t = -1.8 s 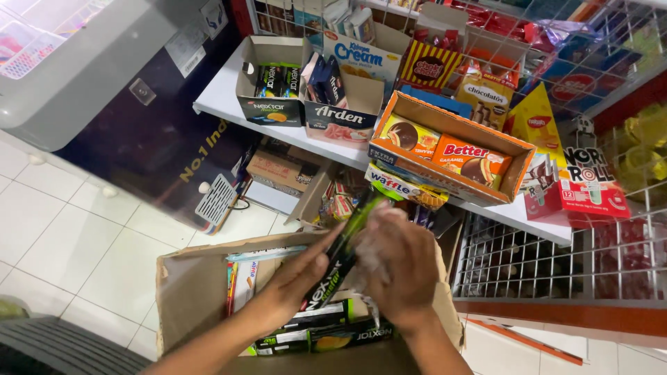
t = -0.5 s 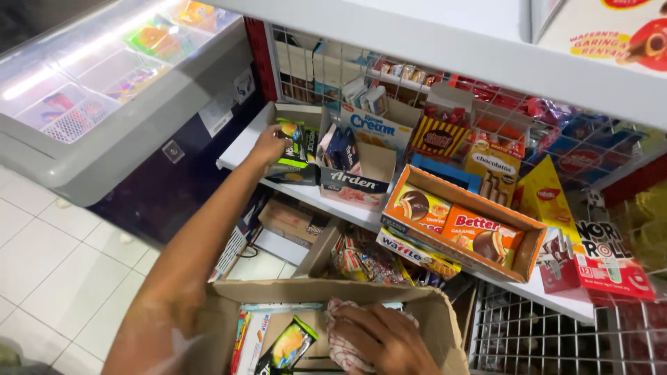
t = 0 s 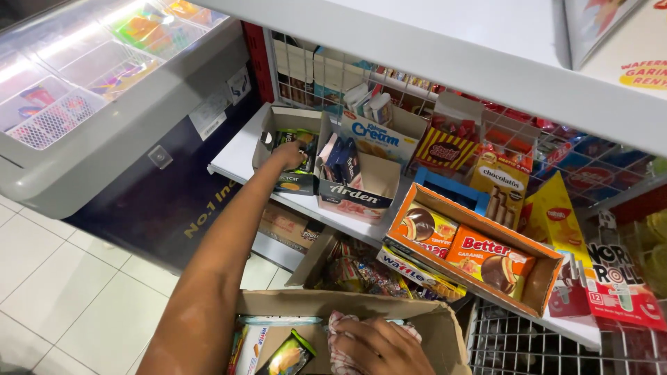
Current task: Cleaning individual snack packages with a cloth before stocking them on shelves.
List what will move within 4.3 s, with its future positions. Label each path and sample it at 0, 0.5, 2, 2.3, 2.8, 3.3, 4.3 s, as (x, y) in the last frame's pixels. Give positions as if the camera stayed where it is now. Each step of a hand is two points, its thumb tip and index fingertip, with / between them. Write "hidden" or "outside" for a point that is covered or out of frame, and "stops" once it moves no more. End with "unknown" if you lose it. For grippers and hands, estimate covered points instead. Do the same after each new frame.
red and white checked cloth: (352, 342) (379, 328) outside outside outside (365, 366) (386, 291)
black and green Nextar snack pack: hidden hidden outside outside outside outside (336, 341)
left hand: (308, 156)/(305, 143) (298, 160)/(288, 152) outside outside (312, 374)/(339, 352) (328, 358)/(355, 327) (312, 317)/(336, 282)
right hand: (350, 363)/(338, 341) (377, 349)/(369, 310) outside/(360, 362) outside/(362, 365) outside outside/(373, 344) (373, 309)/(381, 283)

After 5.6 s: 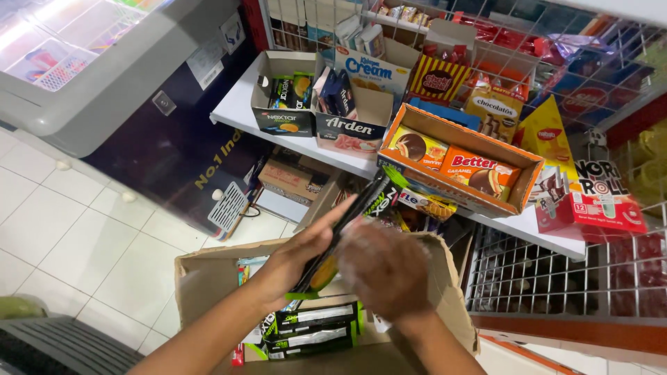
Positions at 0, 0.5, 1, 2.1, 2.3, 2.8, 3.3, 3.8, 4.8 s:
red and white checked cloth: (360, 260) (321, 276) (336, 269) (349, 284) (355, 271) (319, 300) (333, 305) (410, 249) (348, 299)
black and green Nextar snack pack: (349, 231) (335, 208) (343, 213) (336, 239) (339, 251) (329, 223) (344, 234) (351, 253) (332, 246)
left hand: (325, 225)/(349, 198) (310, 207)/(329, 180) (323, 215)/(344, 189) (323, 246)/(337, 211) (325, 248)/(344, 231) (311, 218)/(330, 200) (313, 226)/(346, 210) (344, 279)/(345, 230) (323, 239)/(336, 203)
right hand: (346, 261)/(350, 244) (318, 295)/(307, 279) (330, 281)/(325, 261) (333, 281)/(348, 247) (344, 277)/(354, 266) (309, 318)/(297, 318) (327, 316)/(317, 304) (404, 238)/(418, 209) (330, 310)/(331, 298)

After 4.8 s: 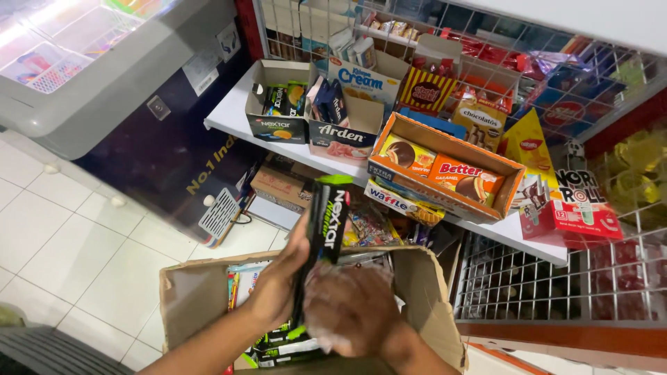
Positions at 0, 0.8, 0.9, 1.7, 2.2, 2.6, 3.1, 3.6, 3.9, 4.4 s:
red and white checked cloth: (336, 302) (315, 322) (325, 315) (357, 289) (347, 316) (386, 283) (337, 318) (339, 317) (358, 305) (348, 305)
black and green Nextar snack pack: (321, 250) (314, 243) (324, 251) (305, 232) (328, 280) (331, 290) (324, 265) (330, 251) (333, 251) (343, 248)
left hand: (312, 243)/(326, 207) (297, 239)/(314, 213) (300, 243)/(316, 222) (274, 216)/(296, 200) (330, 284)/(331, 230) (323, 307)/(342, 269) (309, 263)/(329, 222) (327, 251)/(331, 205) (319, 263)/(319, 206) (325, 260)/(335, 226)
right hand: (318, 313)/(319, 301) (312, 340)/(294, 329) (318, 330)/(303, 318) (348, 290)/(359, 256) (328, 325)/(348, 300) (375, 275)/(396, 251) (325, 335)/(319, 313) (326, 313)/(340, 264) (348, 291)/(360, 256) (338, 309)/(343, 286)

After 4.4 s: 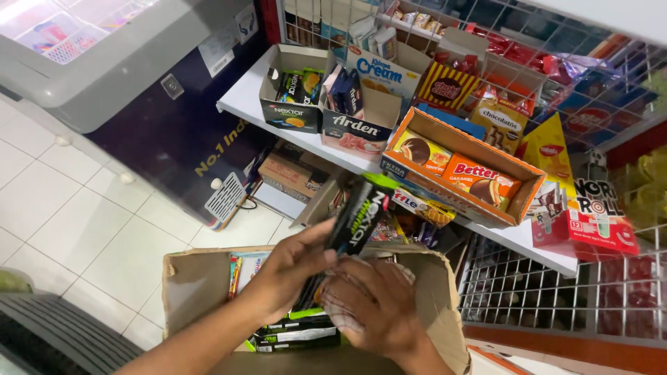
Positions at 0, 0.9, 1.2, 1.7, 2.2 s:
red and white checked cloth: (349, 300) (334, 274) (340, 252) (340, 235) (342, 238)
black and green Nextar snack pack: (346, 242) (257, 79) (283, 73) (286, 79) (288, 78)
left hand: (328, 253)/(339, 218) (243, 64)/(257, 72) (281, 61)/(268, 59) (282, 77)/(274, 67) (269, 84)/(272, 76)
right hand: (339, 303)/(346, 281) (315, 301)/(307, 288) (317, 264)/(315, 265) (315, 254)/(313, 251) (312, 255)/(314, 246)

